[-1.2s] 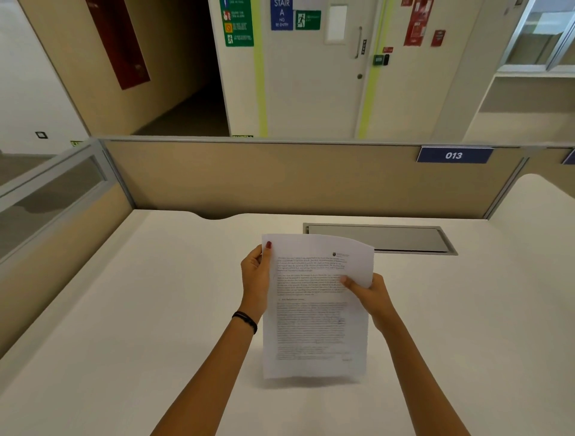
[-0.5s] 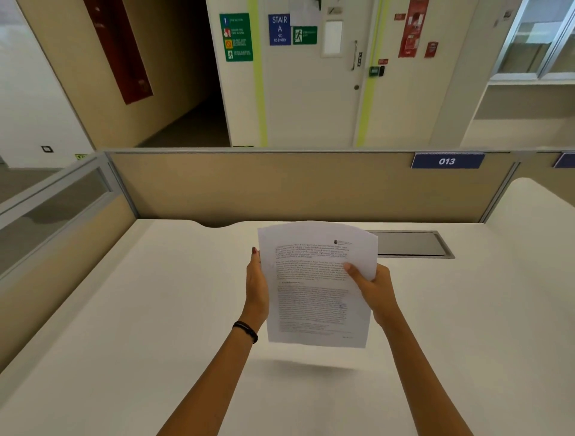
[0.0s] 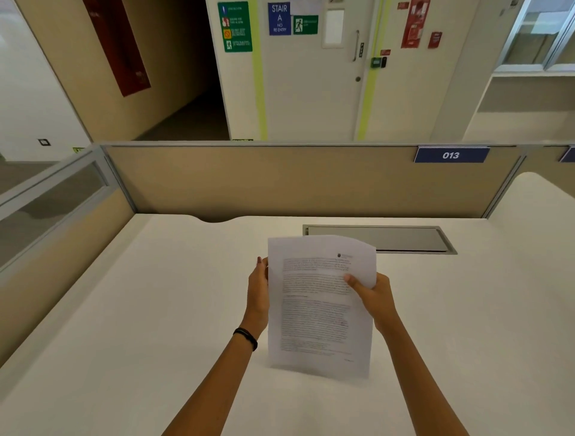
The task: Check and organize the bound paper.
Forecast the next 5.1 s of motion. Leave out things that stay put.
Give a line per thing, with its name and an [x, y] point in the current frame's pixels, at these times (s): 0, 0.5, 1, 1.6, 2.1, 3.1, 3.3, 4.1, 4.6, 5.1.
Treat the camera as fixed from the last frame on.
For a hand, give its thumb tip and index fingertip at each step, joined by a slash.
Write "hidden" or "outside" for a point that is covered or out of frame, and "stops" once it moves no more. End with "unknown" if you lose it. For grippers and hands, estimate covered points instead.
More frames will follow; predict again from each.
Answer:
stack of printed white papers: [321, 305] [318, 303] [319, 304] [304, 333] [314, 347] [313, 379] [295, 403] [292, 405] [290, 403] [287, 398]
silver and blue stapler: hidden hidden hidden [429, 412] [430, 412] [417, 349] [404, 353] [357, 347] [353, 344] [368, 342]
left hand: [267, 260]/[287, 265] [270, 265]/[275, 264] [273, 256]/[277, 253] [275, 280]/[278, 280] [284, 291]/[287, 291] [315, 308]/[314, 314] [328, 335]/[324, 335] [331, 346]/[324, 344] [331, 346]/[320, 346] [320, 338]/[315, 337]
right hand: [346, 275]/[346, 269] [348, 269]/[350, 264] [347, 269]/[348, 263] [386, 337]/[381, 335] [413, 417]/[440, 404] [424, 338]/[428, 320] [402, 331]/[400, 312] [341, 344]/[342, 338] [339, 341]/[341, 338] [354, 341]/[354, 334]

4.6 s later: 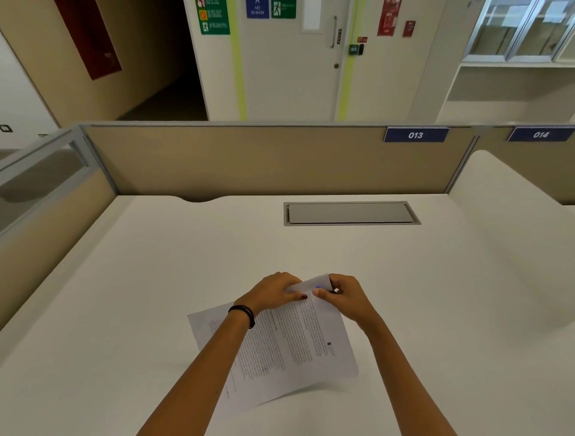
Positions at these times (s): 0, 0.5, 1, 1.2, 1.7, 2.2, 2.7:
stack of printed white papers: [274, 343] [272, 339] [267, 336] [266, 337] [277, 308] [259, 295] [247, 267]
silver and blue stapler: [327, 290] [340, 290] [388, 331] [398, 334] [397, 342] stops
left hand: [308, 294]/[300, 297] [299, 289]/[295, 290] [277, 281]/[272, 293] [274, 280]/[272, 292] [266, 261]/[268, 268] [247, 258]/[230, 238] [246, 285]/[242, 264]
right hand: [315, 289]/[317, 287] [328, 289]/[328, 285] [379, 329]/[393, 342] [386, 327]/[402, 345] [329, 308]/[335, 291] [295, 288]/[293, 281] [280, 262]/[282, 251]

